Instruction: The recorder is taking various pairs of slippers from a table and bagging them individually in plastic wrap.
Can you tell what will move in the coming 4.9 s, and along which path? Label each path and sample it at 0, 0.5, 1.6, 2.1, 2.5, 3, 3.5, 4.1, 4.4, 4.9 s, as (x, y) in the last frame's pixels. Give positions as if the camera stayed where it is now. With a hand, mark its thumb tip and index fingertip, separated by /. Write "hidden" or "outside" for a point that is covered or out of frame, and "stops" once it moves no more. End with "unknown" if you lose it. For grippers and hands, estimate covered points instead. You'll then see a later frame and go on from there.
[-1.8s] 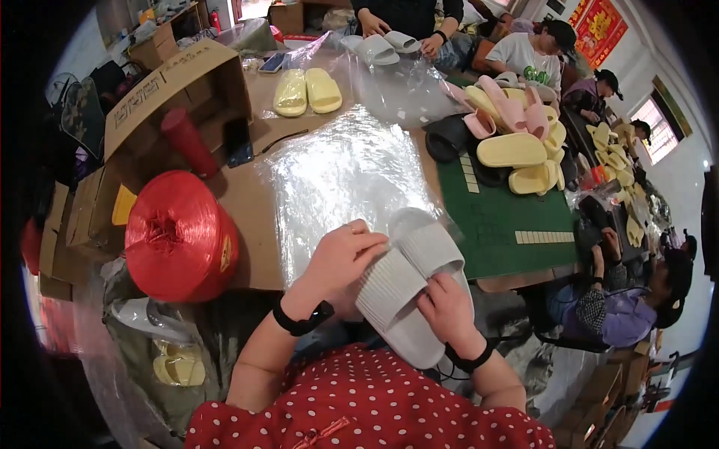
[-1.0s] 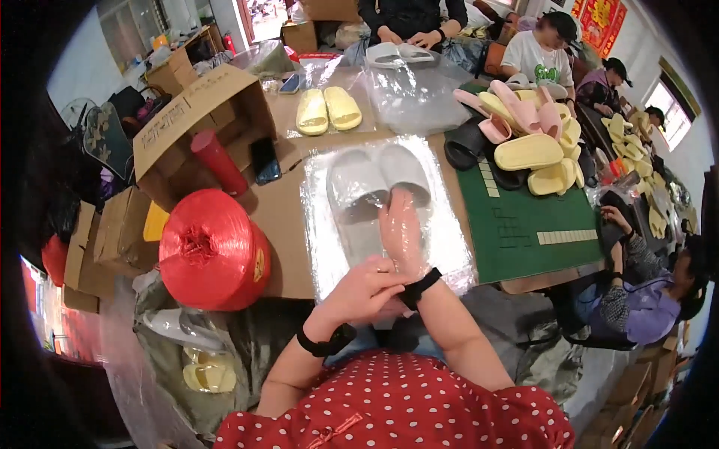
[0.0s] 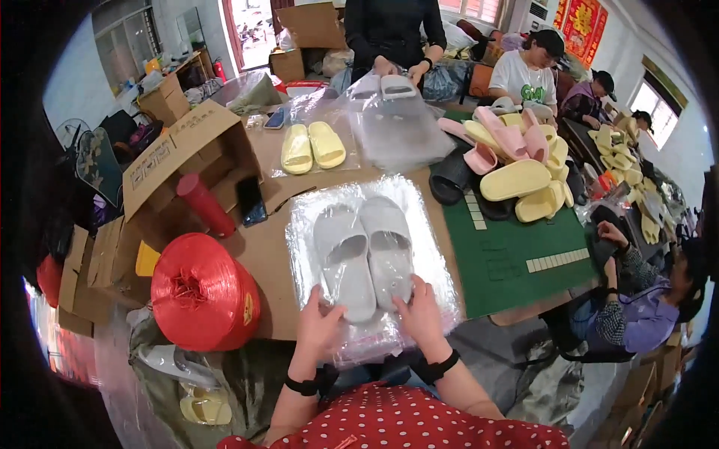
pair of light gray slippers: (363, 254) (373, 251) (194, 370) (187, 383) (192, 385) (202, 384) stops
pair of yellow slippers: (516, 180) (516, 180) (516, 180) (516, 180) (516, 180) (516, 180) (521, 178) (554, 159) (546, 187) (460, 244)
clear plastic bag: (366, 267) (376, 261) (201, 375) (190, 385) (195, 385) (202, 384) stops
left hand: (343, 308)/(319, 288) (377, 305)/(359, 276) (219, 387)/(204, 384) (219, 365)/(227, 362) (180, 360)/(189, 365) (366, 321)/(357, 286) stops
right hand: (396, 301)/(414, 276) (403, 305)/(415, 281) (397, 300)/(395, 292) (387, 306)/(386, 298) (380, 310)/(380, 300) (471, 237)/(469, 231) (498, 182)/(491, 185) (556, 194)/(558, 183) (528, 222)/(538, 221) (434, 290)/(442, 277)

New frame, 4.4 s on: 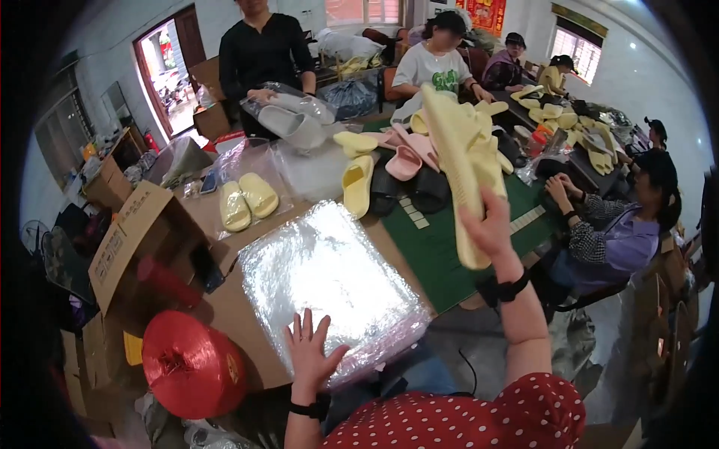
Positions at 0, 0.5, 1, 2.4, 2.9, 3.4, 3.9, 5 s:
pair of yellow slippers: (467, 168) (406, 249) (424, 241) (440, 250) (454, 244) (418, 258) (413, 258) (436, 241)
right hand: (460, 208)/(471, 203) (398, 299)/(402, 285) (407, 288)/(412, 277) (440, 252)/(453, 253) (465, 234)/(475, 237) (397, 280)/(395, 264) (441, 256)/(443, 250) (440, 253)/(448, 230)

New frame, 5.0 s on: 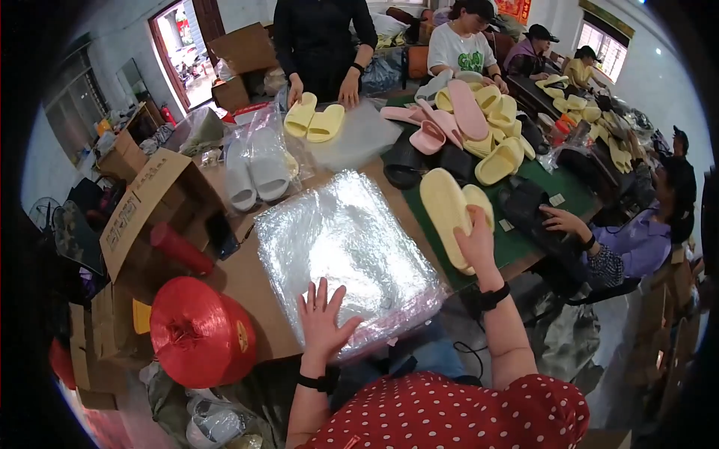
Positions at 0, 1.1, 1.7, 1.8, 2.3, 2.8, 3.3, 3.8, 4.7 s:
pair of yellow slippers: (455, 217) (455, 223) (458, 236) (458, 235) (463, 239) (382, 284) (399, 277) stops
right hand: (458, 230)/(468, 208) (449, 222)/(461, 217) (456, 235)/(467, 234) (457, 234)/(468, 235) (476, 251)/(480, 247) (382, 289)/(389, 284) (399, 281)/(408, 277) stops

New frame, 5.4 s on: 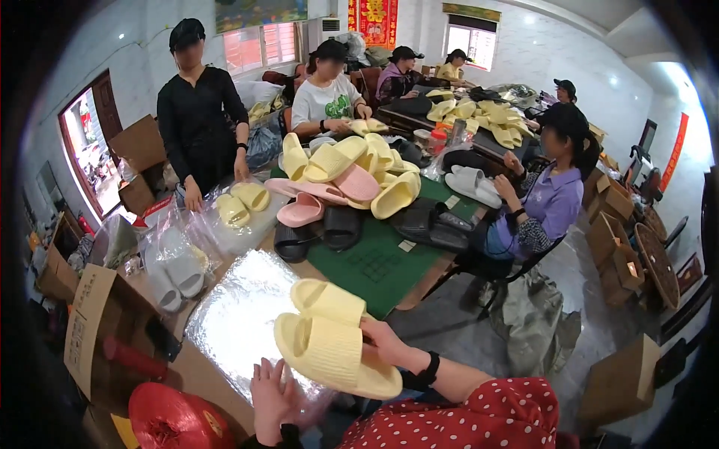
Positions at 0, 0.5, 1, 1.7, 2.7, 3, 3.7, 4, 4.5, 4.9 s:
pair of yellow slippers: (331, 340) (353, 373) (323, 357) (267, 332) (263, 323) (266, 321) (246, 329) (246, 342) hidden outside
clear plastic bag: (256, 328) (273, 326) (258, 336) (267, 344) (275, 336) (278, 334) (260, 339) (259, 348) hidden outside
left hand: (292, 383)/(280, 361) (274, 360)/(271, 351) (280, 364)/(279, 351) (316, 377)/(318, 361) (271, 377)/(242, 376) (281, 370)/(266, 364) (274, 379)/(263, 360) (290, 387)/(264, 369) unknown
right hand: (349, 342)/(342, 327) (354, 372)/(360, 364) (337, 359)/(341, 351) (292, 335)/(290, 330) (301, 354)/(299, 324) (305, 354)/(303, 324) (320, 339)/(316, 322) (312, 363)/(313, 345) (303, 347)/(294, 339) (311, 350)/(308, 345)

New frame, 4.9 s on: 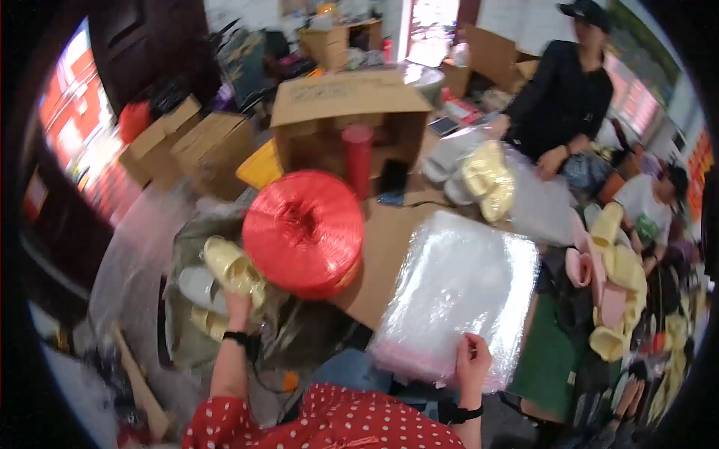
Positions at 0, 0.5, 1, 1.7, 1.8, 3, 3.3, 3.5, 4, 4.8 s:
pair of yellow slippers: (234, 272) (245, 285) stops
pair of black slippers: (590, 393) (590, 393) (590, 393) (588, 387) (587, 386) (555, 356) (485, 330) (487, 334) (526, 391) (453, 376)
clear plastic bag: (234, 276) (247, 290) stops
clear plastic bag: (458, 297) (458, 297) (458, 297) (458, 297) (458, 297) (458, 297) (458, 297) (458, 297) (458, 297) (480, 290)
left hand: (245, 288)/(238, 277) (259, 271)/(251, 260) (442, 335)/(457, 302) (444, 328)/(455, 300) (444, 329)/(455, 301) (456, 329)/(465, 301) (447, 325)/(459, 302) (447, 331)/(457, 304) (433, 363)/(456, 330) (470, 315)/(481, 307)
right hand: (468, 342)/(471, 337) (455, 341)/(470, 326) (495, 365)/(509, 354) (579, 394)/(594, 395) (579, 395)/(594, 396) (545, 378)/(560, 365) (477, 335)/(493, 334) (485, 343)/(494, 346) (528, 404)/(533, 400) (454, 402)/(467, 402)

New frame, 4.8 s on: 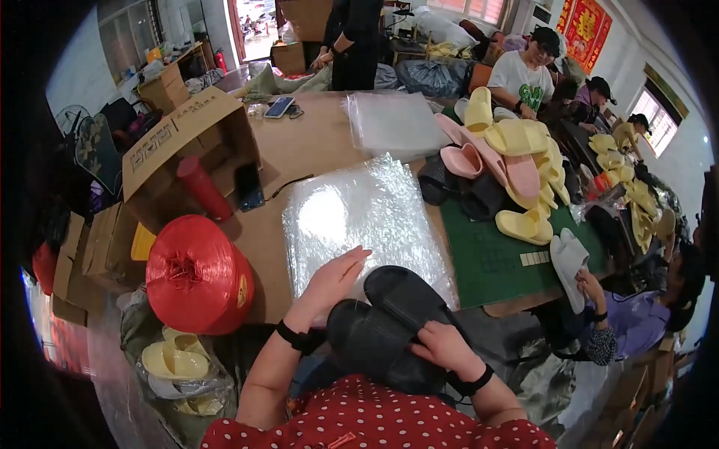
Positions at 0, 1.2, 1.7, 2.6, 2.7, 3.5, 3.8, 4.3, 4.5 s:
pair of black slippers: (388, 328) (366, 244) (364, 245) (369, 244) (370, 243) (125, 361) (165, 332) (169, 324) (148, 338)
clear plastic bag: (365, 238) (367, 258) (366, 259) (369, 257) (370, 256) (137, 368) (176, 341) (175, 329) (151, 341)
left hand: (361, 267)/(369, 253) (341, 306)/(331, 275) (336, 295)/(303, 269) (332, 290)/(337, 267) (329, 297)/(334, 269) (147, 384)/(137, 391) (176, 338)/(162, 349) (189, 327)/(177, 343) (172, 341)/(170, 356)
right hand: (410, 349)/(422, 341) (371, 317)/(373, 289) (385, 288)/(398, 266) (409, 293)/(433, 267) (405, 293)/(421, 271) (390, 284)/(388, 280) (401, 290)/(400, 288) (410, 298)/(409, 297) (388, 303)/(390, 298)

